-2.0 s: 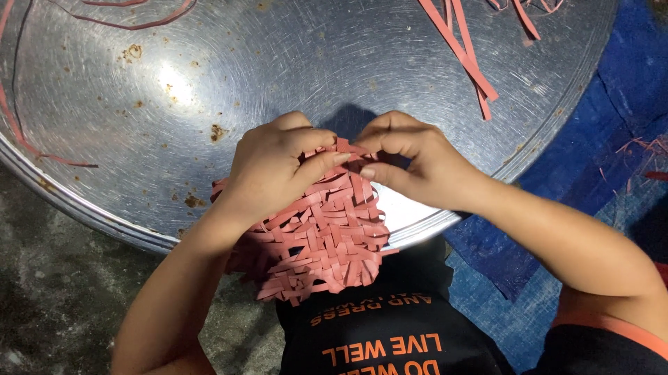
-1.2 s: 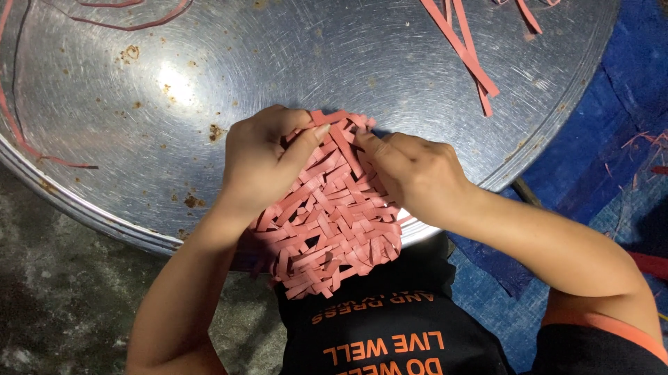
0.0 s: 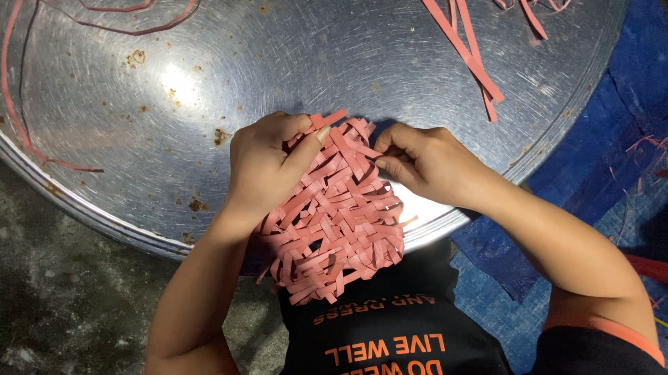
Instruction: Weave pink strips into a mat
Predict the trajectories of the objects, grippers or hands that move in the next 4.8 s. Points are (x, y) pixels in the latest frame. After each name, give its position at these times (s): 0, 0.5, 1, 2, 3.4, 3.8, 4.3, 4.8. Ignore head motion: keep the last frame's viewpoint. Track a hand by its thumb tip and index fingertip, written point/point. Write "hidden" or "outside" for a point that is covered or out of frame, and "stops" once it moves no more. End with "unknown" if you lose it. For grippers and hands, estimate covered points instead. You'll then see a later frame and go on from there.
woven pink strip mat: (332, 208) (334, 210) (336, 213) (335, 231) (342, 223) (345, 233) (343, 236) (342, 222)
left hand: (321, 131)/(307, 146) (326, 135)/(309, 148) (325, 138)/(312, 148) (342, 159)/(335, 162) (326, 144)/(318, 150) (330, 160)/(330, 167) (331, 164)/(338, 160) (327, 145)/(321, 148)
right hand: (375, 164)/(379, 152) (387, 174)/(377, 178) (367, 194)/(355, 198) (404, 171)/(402, 167) (389, 175)/(383, 180) (397, 190)/(378, 188) (399, 199)/(377, 193) (409, 174)/(397, 168)

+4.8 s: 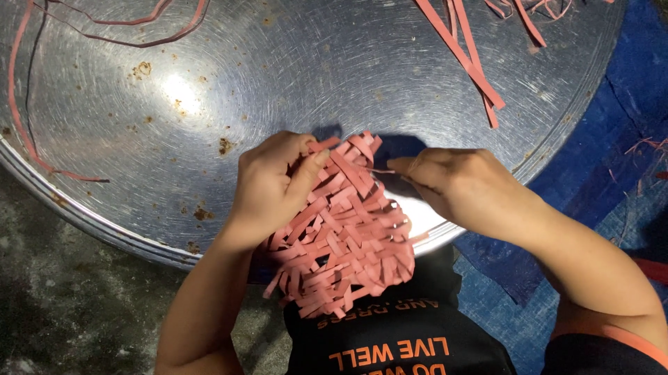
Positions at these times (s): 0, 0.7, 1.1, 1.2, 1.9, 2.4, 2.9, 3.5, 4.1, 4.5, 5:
woven pink strip mat: (340, 226) (333, 206) (348, 212) (346, 213) (348, 213) (351, 216) (352, 218) (349, 216) (344, 214) stops
left hand: (325, 151)/(319, 154) (301, 122)/(301, 136) (325, 136)/(309, 165) (327, 137)/(309, 166) (367, 131)/(349, 147) (355, 133)/(337, 157) (353, 133)/(331, 157) (343, 133)/(333, 150) (343, 123)/(309, 149) (340, 132)/(330, 158) (341, 131)/(332, 147)
right hand: (406, 178)/(393, 172) (388, 172)/(355, 154) (386, 173)/(360, 159) (387, 173)/(366, 160) (372, 142)/(367, 143) (384, 144)/(376, 143) (385, 138)/(386, 147) (371, 172)/(365, 154) (375, 157)/(362, 160) (359, 164)/(358, 160) (334, 210)/(338, 204)

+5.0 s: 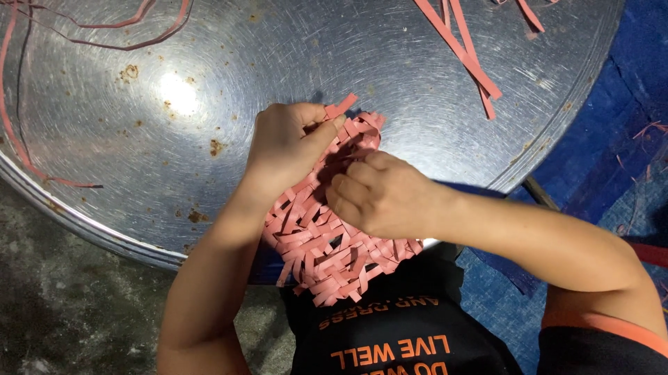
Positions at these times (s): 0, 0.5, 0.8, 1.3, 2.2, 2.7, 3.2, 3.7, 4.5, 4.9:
left hand: (333, 122)/(326, 140) (317, 109)/(303, 133) (322, 116)/(307, 139) (333, 123)/(297, 145) (333, 131)/(327, 143) (338, 128)/(324, 149) (334, 129)/(322, 151) (340, 126)/(330, 139) (345, 134)/(332, 150) (346, 136)/(337, 146)
right hand: (328, 204)/(332, 197) (346, 235)/(348, 230) (349, 236)/(347, 230) (381, 154)/(388, 140) (405, 187)/(390, 177) (376, 164)/(377, 167) (375, 182)/(397, 170) (381, 201)/(370, 153) (353, 165)/(361, 162) (357, 163)/(364, 157)

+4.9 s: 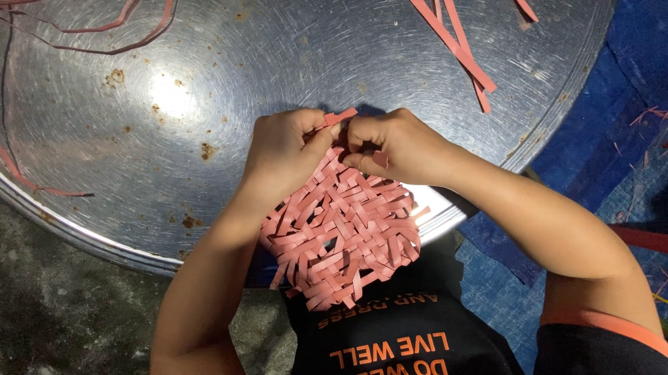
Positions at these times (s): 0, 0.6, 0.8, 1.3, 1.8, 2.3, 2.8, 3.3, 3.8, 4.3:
right hand: (346, 163)/(352, 156) (345, 166)/(356, 157) (351, 165)/(356, 158) (352, 165)/(352, 155) (347, 167)/(355, 158) (356, 179)/(352, 170) (352, 171)/(346, 166) (354, 179)/(357, 175) (363, 176)/(372, 170) (362, 172)/(366, 172)

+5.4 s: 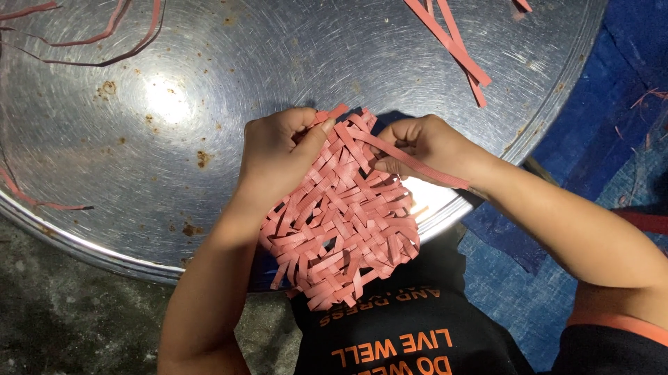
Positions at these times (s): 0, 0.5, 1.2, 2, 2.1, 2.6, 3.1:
woven pink strip mat: (339, 211) (340, 216) (334, 218) (333, 216) (334, 216) (331, 218) (328, 223)
left hand: (327, 127)/(317, 148) (334, 133)/(323, 153) (331, 142)/(329, 130) (340, 155)/(328, 131) (343, 156)/(331, 130) (317, 136)/(328, 132) (328, 159)/(331, 125)
right hand: (373, 169)/(372, 158) (377, 176)/(373, 143) (380, 176)/(372, 165) (388, 170)/(384, 173) (389, 168)/(386, 162) (377, 154)/(373, 150) (337, 154)/(340, 155)

